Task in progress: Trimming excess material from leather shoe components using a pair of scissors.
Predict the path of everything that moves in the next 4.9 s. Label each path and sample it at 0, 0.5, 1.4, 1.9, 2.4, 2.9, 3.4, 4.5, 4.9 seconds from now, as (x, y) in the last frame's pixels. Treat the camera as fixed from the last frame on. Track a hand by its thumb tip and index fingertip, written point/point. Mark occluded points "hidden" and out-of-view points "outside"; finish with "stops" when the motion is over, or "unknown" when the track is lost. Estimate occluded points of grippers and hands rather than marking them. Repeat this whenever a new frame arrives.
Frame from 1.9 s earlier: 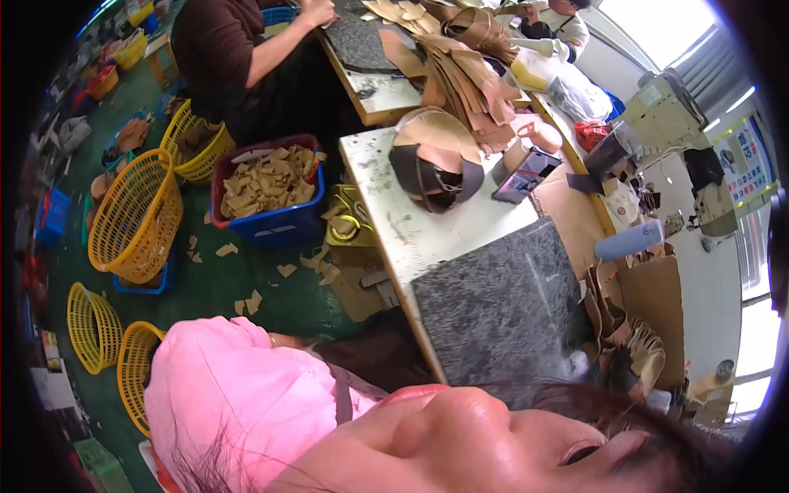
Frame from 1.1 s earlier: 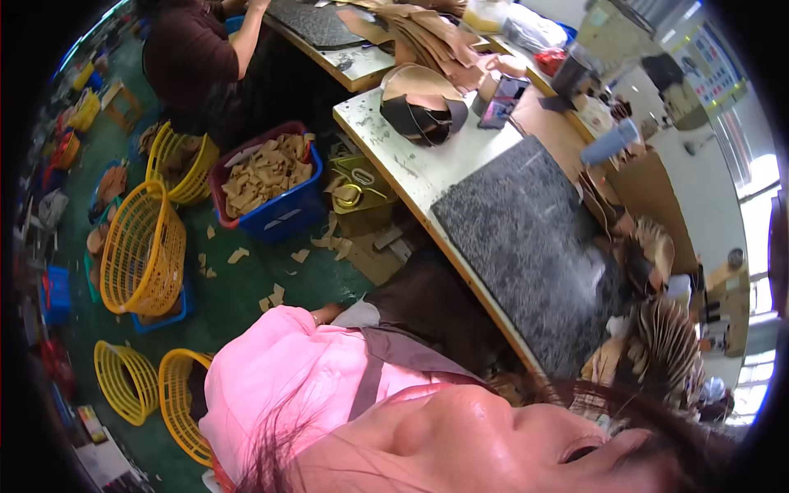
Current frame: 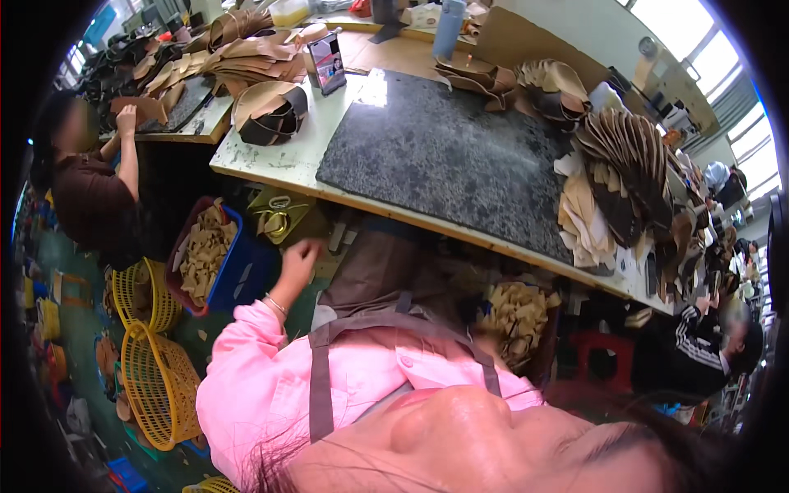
tan and dark leather shoe upper: (476, 80) (476, 80) (476, 80) (475, 81) (430, 121) (440, 132) (414, 123) (412, 116) (407, 121)
small green-handled scissors: hidden hidden hidden hidden (419, 152) (390, 123) (355, 131) (399, 190) (399, 146)
roll of thin black tape: hidden hidden (524, 295) (518, 112) (518, 127) (507, 161) (491, 174) (469, 181) (474, 174)
left hand: (311, 258)/(313, 257) (321, 304)/(321, 308) (308, 174)/(317, 182) (464, 74)/(459, 68) (420, 147)/(426, 143) (405, 117)/(403, 117) (374, 112)/(382, 121) (425, 174)/(428, 178) (414, 144)/(416, 155)
right hand: (468, 331)/(468, 329) (473, 307)/(473, 308) (505, 269)/(502, 251) (488, 93)/(484, 82) (480, 108)/(490, 115) (475, 147)/(493, 139) (498, 138)/(484, 144) (425, 174)/(434, 134) (433, 159)/(434, 136)

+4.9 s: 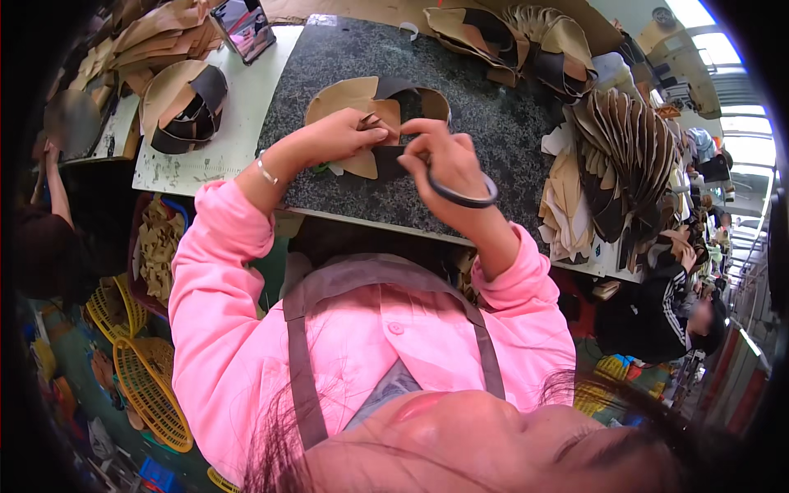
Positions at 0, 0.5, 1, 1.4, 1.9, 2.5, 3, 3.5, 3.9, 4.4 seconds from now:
tan and dark leather shoe upper: (376, 113) (379, 106) (391, 119) (392, 97) (389, 98) (387, 98) (369, 95) (356, 98) (349, 105) (336, 114)
small green-handled scissors: (362, 126) (371, 127) (367, 130) (388, 125) (365, 125) (366, 130) (352, 144) (316, 152) (309, 151) (307, 181)
roll of thin black tape: (462, 189) (441, 177) (484, 180) (461, 174) (477, 177) (467, 173) (437, 173) (430, 164) (420, 163) (401, 174)
left hand: (383, 125)/(385, 135) (389, 150)/(393, 150) (384, 155)/(386, 150) (397, 132)/(413, 118) (389, 134)/(392, 130) (394, 143)/(398, 137) (364, 148)/(368, 136) (338, 152)/(338, 144) (335, 148)/(333, 144) (316, 172)/(318, 164)
right hand: (409, 158)/(413, 131) (404, 145)/(402, 131) (439, 154)/(446, 150) (424, 146)/(430, 143) (436, 141)/(449, 138) (424, 143)/(432, 138) (392, 142)/(399, 136) (383, 142)/(388, 136) (367, 147)/(375, 141) (351, 157)/(356, 149)

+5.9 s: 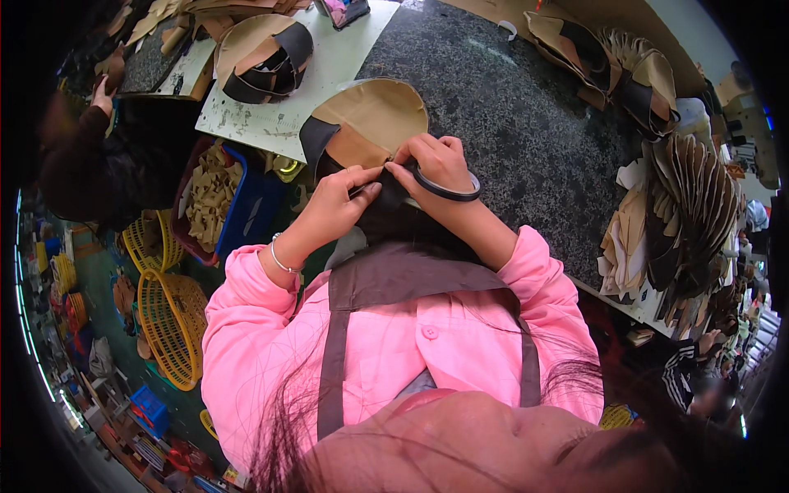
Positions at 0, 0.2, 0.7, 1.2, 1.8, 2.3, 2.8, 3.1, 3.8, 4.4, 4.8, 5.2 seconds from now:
tan and dark leather shoe upper: (364, 136) (366, 136) (365, 131) (372, 145) (263, 58) stops
tan and dark leather shoe upper: (572, 55) (572, 55) (572, 55) (572, 55) (572, 55) (572, 55) (545, 80) (484, 119) (452, 125) (458, 128) (451, 140) (458, 125)
small green-handled scissors: (357, 190) (356, 189) (369, 167) (329, 98) (201, 76) (315, 42) (500, 49) (457, 63) (357, 111) (466, 167) (448, 154) (425, 140)
roll of thin black tape: (445, 185) (448, 183) (449, 174) (469, 168) (527, 180) (567, 157) (593, 157) (548, 145) (586, 196) (558, 225) (545, 213) (520, 218)
left hand: (377, 191)/(378, 175) (371, 191)/(371, 155) (358, 176)/(395, 145) (335, 105)/(331, 103) (212, 68)/(204, 62) (526, 20)/(510, 29) (524, 51)/(515, 42) (453, 112)/(453, 103) (394, 110)/(393, 80) (467, 183)/(471, 168) (447, 178)/(452, 168) (463, 146)/(470, 152)
right hand: (392, 169)/(403, 161) (399, 165)/(404, 154) (401, 164)/(405, 157) (418, 154)/(421, 148) (484, 149)/(486, 146) (553, 121)/(556, 119) (570, 120)/(586, 117) (518, 116)/(540, 110) (561, 168)/(574, 158) (520, 187)/(524, 184) (503, 178)/(507, 173) (486, 176)/(472, 146)

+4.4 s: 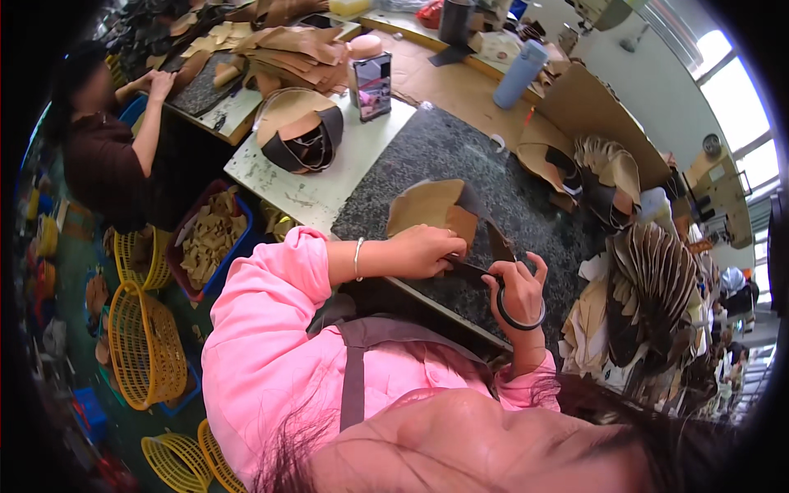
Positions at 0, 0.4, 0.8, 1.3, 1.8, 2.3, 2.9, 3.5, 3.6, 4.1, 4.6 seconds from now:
tan and dark leather shoe upper: (446, 226) (440, 235) (448, 222) (449, 226) (447, 230) (471, 204) (469, 201) (452, 197) (449, 196) (432, 208) (400, 224)
small green-handled scissors: (449, 259) (435, 247) (418, 232) (430, 236) (433, 241) (437, 236) (443, 229) (402, 229) (394, 230) (386, 248) (379, 264)
roll of thin black tape: (520, 308) (510, 299) (488, 301) (483, 296) (527, 302) (502, 296) (506, 289) (487, 272) (474, 269) (471, 266) (445, 274)
left hand: (447, 272)/(452, 260) (431, 266)/(437, 258) (448, 241)/(454, 247) (448, 256)/(456, 256) (445, 260)/(445, 258) (456, 225)/(462, 220) (455, 242)/(457, 235) (418, 238)/(421, 231) (407, 235)/(413, 228) (402, 249)/(405, 243) (387, 272)/(393, 258)
right hand: (491, 277)/(494, 274) (478, 269)/(481, 265) (464, 266)/(456, 241) (465, 261)/(470, 227) (504, 263)/(509, 256) (476, 256)/(482, 259) (481, 251)/(487, 249) (450, 242)/(456, 238) (443, 236)/(449, 232) (440, 239)/(445, 235) (411, 256)/(417, 253)

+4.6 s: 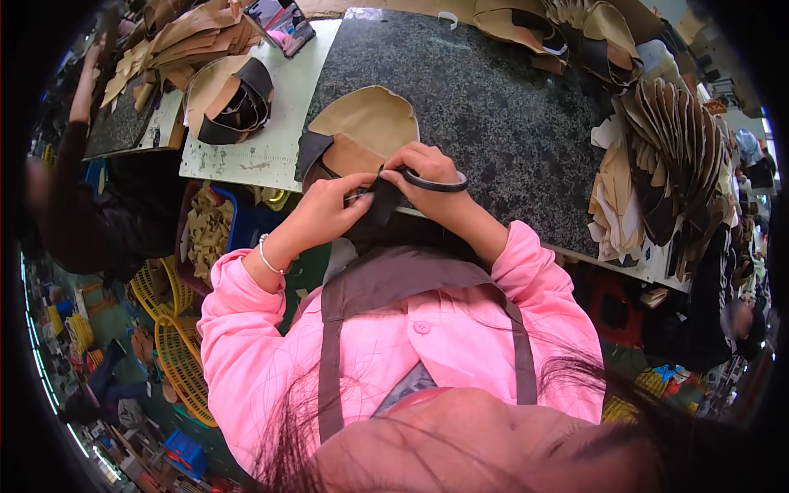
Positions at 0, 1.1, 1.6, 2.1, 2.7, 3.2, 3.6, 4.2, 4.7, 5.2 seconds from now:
tan and dark leather shoe upper: (359, 145) (353, 155) (356, 161) (233, 97) (228, 102) stops
tan and dark leather shoe upper: (520, 27) (520, 27) (520, 27) (520, 27) (507, 24) (466, 131) (418, 121) (416, 122) (418, 115) (431, 119)
small green-handled scissors: (357, 195) (363, 177) (307, 137) (200, 131) (457, 11) (383, 110) (334, 111) (421, 144) (409, 125) (423, 145)
roll of thin black tape: (434, 180) (434, 170) (437, 165) (500, 163) (546, 138) (538, 141) (557, 169) (527, 194) (486, 181) (525, 176)
left hand: (369, 200)/(371, 182) (347, 182)/(366, 154) (327, 137)/(314, 129) (204, 121)/(197, 125) (486, 21)/(482, 35) (413, 96)/(425, 97) (349, 110)/(351, 101) (426, 166)/(434, 145) (428, 146)/(440, 145) (431, 155)/(439, 146)
right hand: (388, 174)/(394, 168) (390, 175)/(396, 167) (396, 165)/(401, 159) (454, 151)/(460, 146) (532, 100)/(538, 100) (495, 113)/(500, 109) (534, 135)/(534, 125) (481, 158)/(484, 148) (449, 147)/(445, 128) (476, 151)/(483, 147)

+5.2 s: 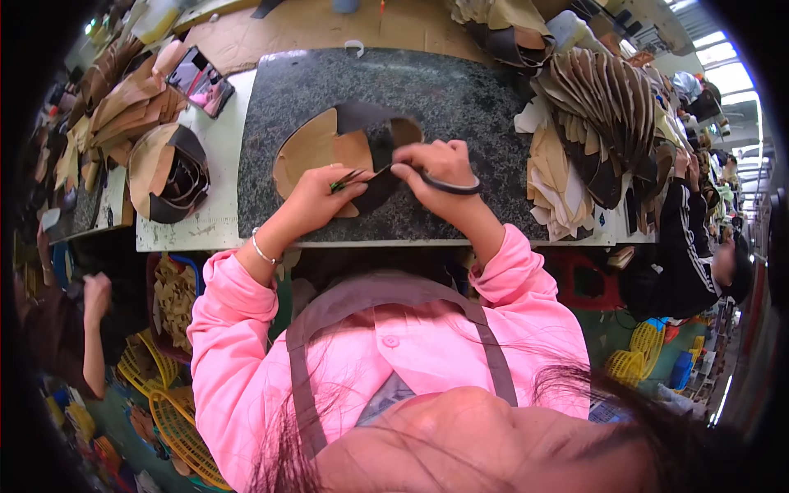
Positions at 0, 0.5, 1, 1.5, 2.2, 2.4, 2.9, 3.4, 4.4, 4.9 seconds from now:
tan and dark leather shoe upper: (345, 154) (334, 120) (304, 131) (293, 137) (286, 150) (285, 151) (277, 176) (275, 203) (278, 211) (263, 231)
small green-handled scissors: (346, 180) (337, 153) (306, 179) (302, 181) (285, 204) (288, 204) (302, 239) (296, 240) (290, 212) (236, 195)
roll of thin black tape: (450, 182) (441, 187) (400, 190) (397, 185) (367, 181) (363, 189) (363, 192) (366, 182) (355, 191) (356, 190)
left hand: (356, 188)/(362, 176) (339, 158)/(349, 144) (326, 180)/(326, 169) (316, 189)/(313, 176) (290, 211)/(291, 193) (292, 211)/(294, 191) (283, 239)/(293, 223) (300, 246)/(297, 230) (293, 238)/(286, 200) (252, 189)/(247, 184)
right hand: (397, 172)/(402, 166) (394, 163)/(399, 158) (351, 176)/(355, 168) (346, 170)/(350, 162) (316, 191)/(317, 185) (311, 190)/(315, 183) (317, 203)/(319, 194) (322, 204)/(322, 196) (317, 211)/(320, 203) (316, 209)/(319, 199)

